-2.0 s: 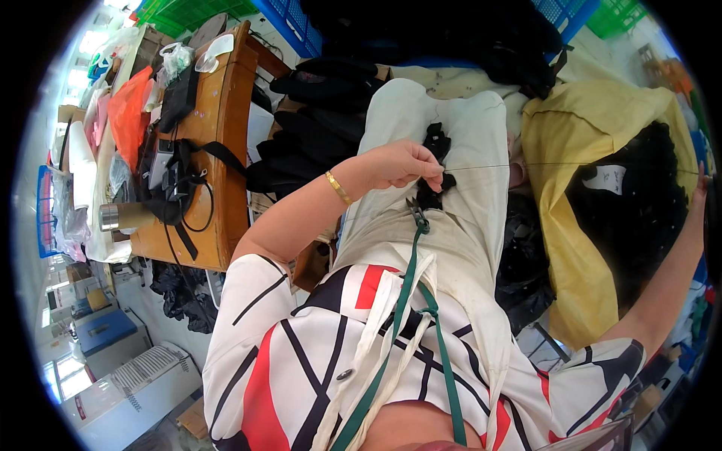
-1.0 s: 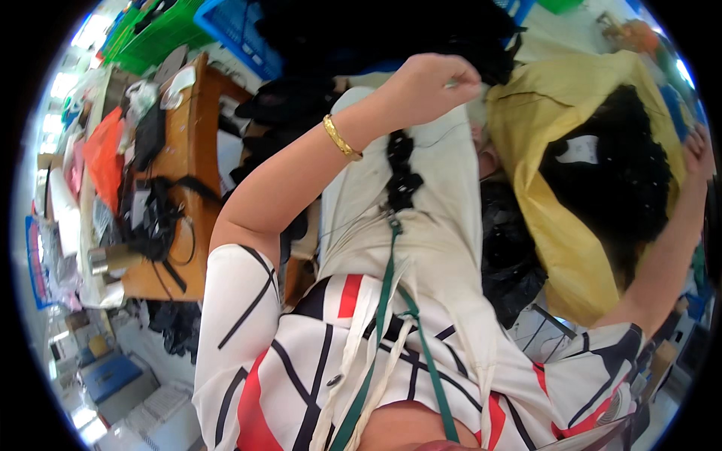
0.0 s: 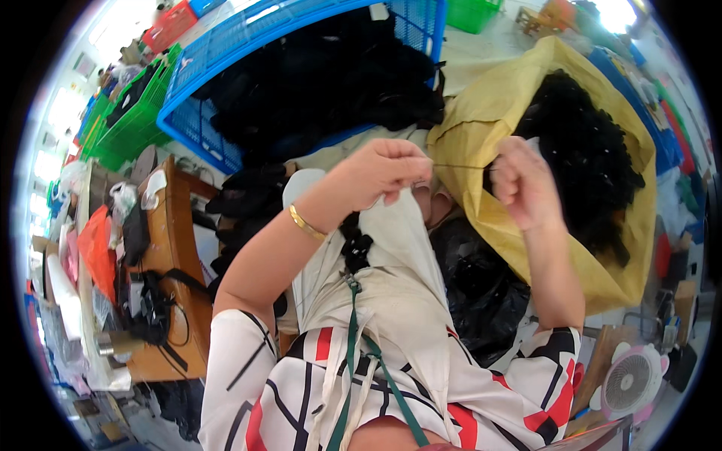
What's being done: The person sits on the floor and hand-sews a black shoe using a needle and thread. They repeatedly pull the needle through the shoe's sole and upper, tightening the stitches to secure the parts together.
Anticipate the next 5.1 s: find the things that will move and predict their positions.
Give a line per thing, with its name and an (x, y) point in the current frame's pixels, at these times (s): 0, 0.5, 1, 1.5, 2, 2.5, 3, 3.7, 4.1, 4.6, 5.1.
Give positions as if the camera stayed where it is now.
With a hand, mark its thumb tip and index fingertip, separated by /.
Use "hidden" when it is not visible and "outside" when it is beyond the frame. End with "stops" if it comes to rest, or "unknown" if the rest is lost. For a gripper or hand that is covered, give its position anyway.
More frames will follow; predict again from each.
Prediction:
needle with black thread: (494, 167) (573, 185) (580, 179) (583, 174) (353, 263) (355, 268) (361, 259) (342, 258) (337, 246) (349, 239) (335, 253)
thread snips on green strap: (351, 280) (351, 280) (351, 280) (351, 280) (345, 276) (347, 276) (353, 259) (335, 258) (349, 273) stops
left hand: (428, 166)/(427, 179) (300, 220)/(300, 227) (301, 238)/(301, 244) (304, 247)/(304, 251) (320, 230)/(323, 236) (319, 233)/(323, 236) (321, 230)/(323, 231) (324, 231)/(329, 232) (334, 242)/(339, 250) (325, 249)/(329, 250) (322, 242)/(329, 247)
right hand: (511, 149)/(504, 150) (581, 184)/(579, 186) (589, 180)/(589, 184) (591, 174)/(591, 178) (347, 283)/(361, 274) (348, 287)/(365, 277) (357, 263)/(365, 272) (338, 261)/(353, 275) (341, 251)/(338, 235) (353, 242)/(354, 243) (341, 257)/(342, 253)

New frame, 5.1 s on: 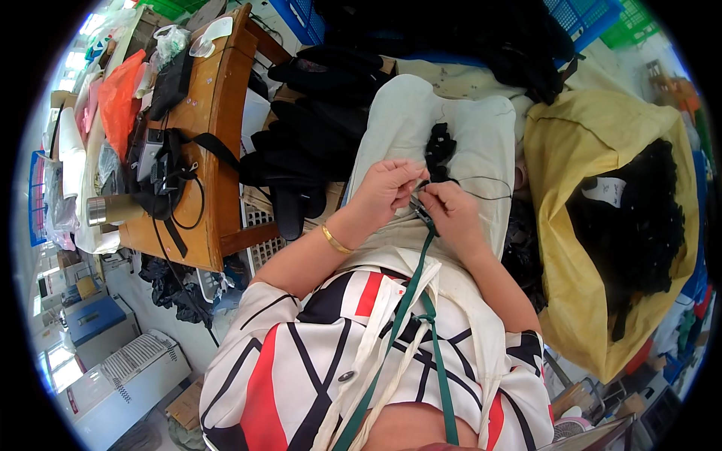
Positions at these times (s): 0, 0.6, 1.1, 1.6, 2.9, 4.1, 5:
needle with black thread: (422, 187) (425, 200) (424, 194) (463, 177) (567, 249) (449, 184) (446, 191)
black bow with rhinestone: hidden hidden hidden hidden (443, 183) (439, 183) (431, 198)
left hand: (416, 169)/(421, 179) (422, 204)/(417, 207) (418, 197)/(404, 192) (363, 159)/(364, 142) (448, 183)/(442, 176) (425, 174)/(423, 173) (424, 204)/(431, 195)
right hand: (427, 195)/(430, 190) (429, 197)/(432, 197) (428, 197)/(431, 199) (468, 182)/(463, 183) (577, 250)/(572, 248) (450, 183)/(437, 186) (455, 196)/(448, 194)

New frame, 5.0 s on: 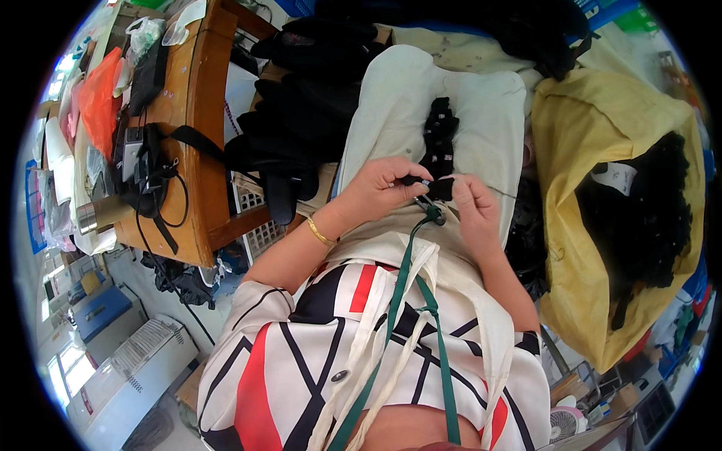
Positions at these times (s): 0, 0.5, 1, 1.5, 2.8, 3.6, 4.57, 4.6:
black shoe: hidden hidden hidden hidden hidden (262, 60) (301, 34) (302, 33)
needle with black thread: (447, 178) (439, 207) (432, 211) (429, 219) (532, 221) (471, 190) (453, 178) (453, 179)
black bow with rhinestone: (430, 186) (430, 209) (427, 214) (423, 223) (407, 184) (419, 183) (454, 174) (454, 175)
left hand: (422, 193)/(430, 182) (414, 213)/(427, 199) (414, 221)/(427, 207) (414, 228)/(426, 215) (401, 185)/(411, 177) (427, 195)/(428, 189) (326, 58)/(309, 51) (326, 57)/(309, 51)
right hand: (456, 184)/(449, 181) (452, 216)/(444, 209) (453, 222)/(440, 214) (441, 224)/(434, 221) (551, 220)/(550, 228) (481, 202)/(483, 186) (454, 179)/(452, 188) (454, 179)/(451, 188)

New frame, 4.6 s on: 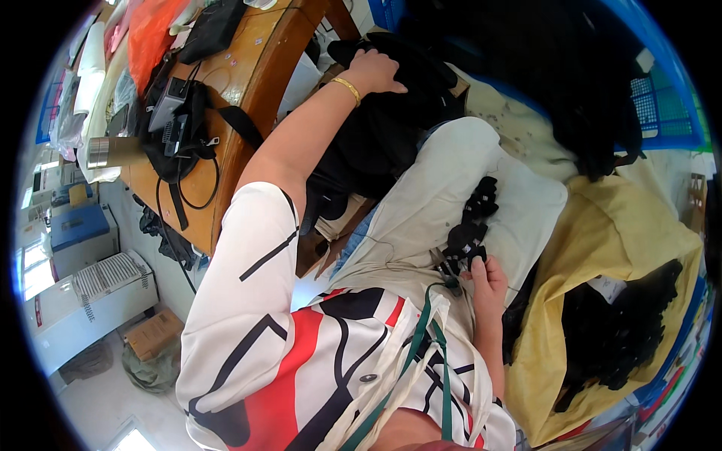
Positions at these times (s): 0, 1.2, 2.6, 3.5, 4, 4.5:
black shoe: (395, 59) (447, 226) (444, 223) (434, 223) (488, 200) (483, 234)
needle with black thread: (475, 259) (459, 250) (446, 241) (482, 220) (627, 366) (585, 415)
left hand: (402, 88)/(388, 72) (444, 230)/(445, 222) (443, 226)/(440, 230) (452, 242)/(455, 233) (470, 222)/(475, 208) (467, 254)/(469, 241)
right hand: (476, 260)/(469, 266) (454, 261)/(455, 251) (444, 248)/(444, 246) (491, 225)/(487, 226) (627, 378)/(621, 382) (587, 414)/(585, 408)

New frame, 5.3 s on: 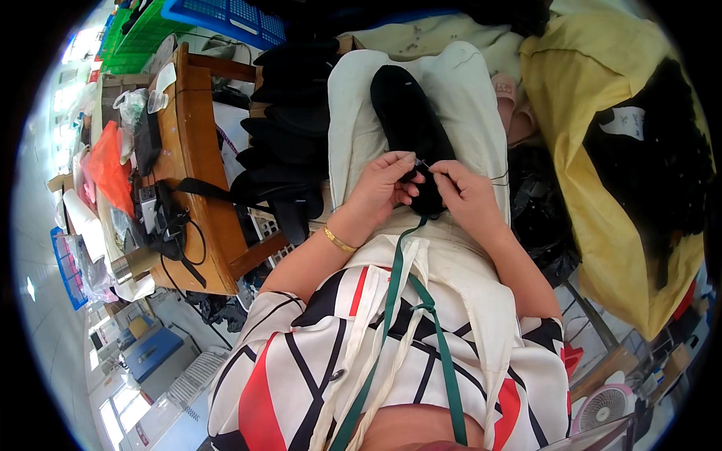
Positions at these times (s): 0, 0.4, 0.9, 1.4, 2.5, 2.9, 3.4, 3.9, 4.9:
needle with black thread: (426, 166) (425, 166) (425, 166) (444, 174) (440, 169) (443, 164) (420, 161) (490, 156) (440, 168)
black bow with rhinestone: (417, 168) (417, 168) (417, 168) (434, 180) (445, 169) (439, 173) (414, 168) (406, 185) (429, 197)
left hand: (409, 155)/(415, 161) (412, 156)/(417, 163) (411, 156)/(417, 163) (427, 172)/(428, 170) (434, 173)/(435, 171) (431, 174)/(433, 171) (409, 172)/(408, 169) (404, 191)/(406, 181) (420, 201)/(421, 193)
right hand: (439, 179)/(436, 172) (439, 178)/(435, 170) (439, 178)/(434, 170) (442, 180)/(441, 184) (443, 180)/(439, 169) (455, 155)/(440, 140) (422, 164)/(423, 156) (506, 141)/(502, 153) unknown

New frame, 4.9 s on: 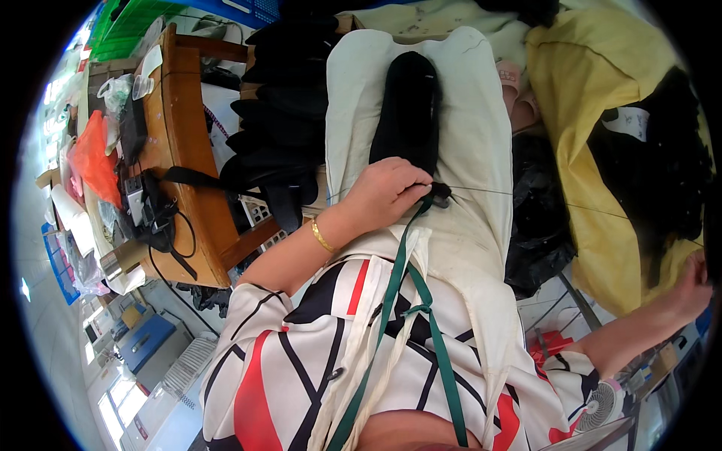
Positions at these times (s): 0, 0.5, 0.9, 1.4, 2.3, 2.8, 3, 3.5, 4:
needle with black thread: (447, 159) (420, 163) (430, 165) (653, 158) (695, 252) (668, 213) (650, 192) (566, 129) (414, 172)
black bow with rhinestone: (433, 188) (415, 190) (412, 190) (415, 189) (410, 177) (406, 178) (406, 173) (408, 181) (408, 180)
left hand: (424, 192)/(425, 184) (406, 195)/(410, 186) (404, 196)/(407, 186) (405, 194)/(413, 188) (404, 181)/(408, 172) (401, 181)/(398, 179) (400, 177)/(398, 171) (400, 187)/(402, 182) (391, 191)/(403, 180)

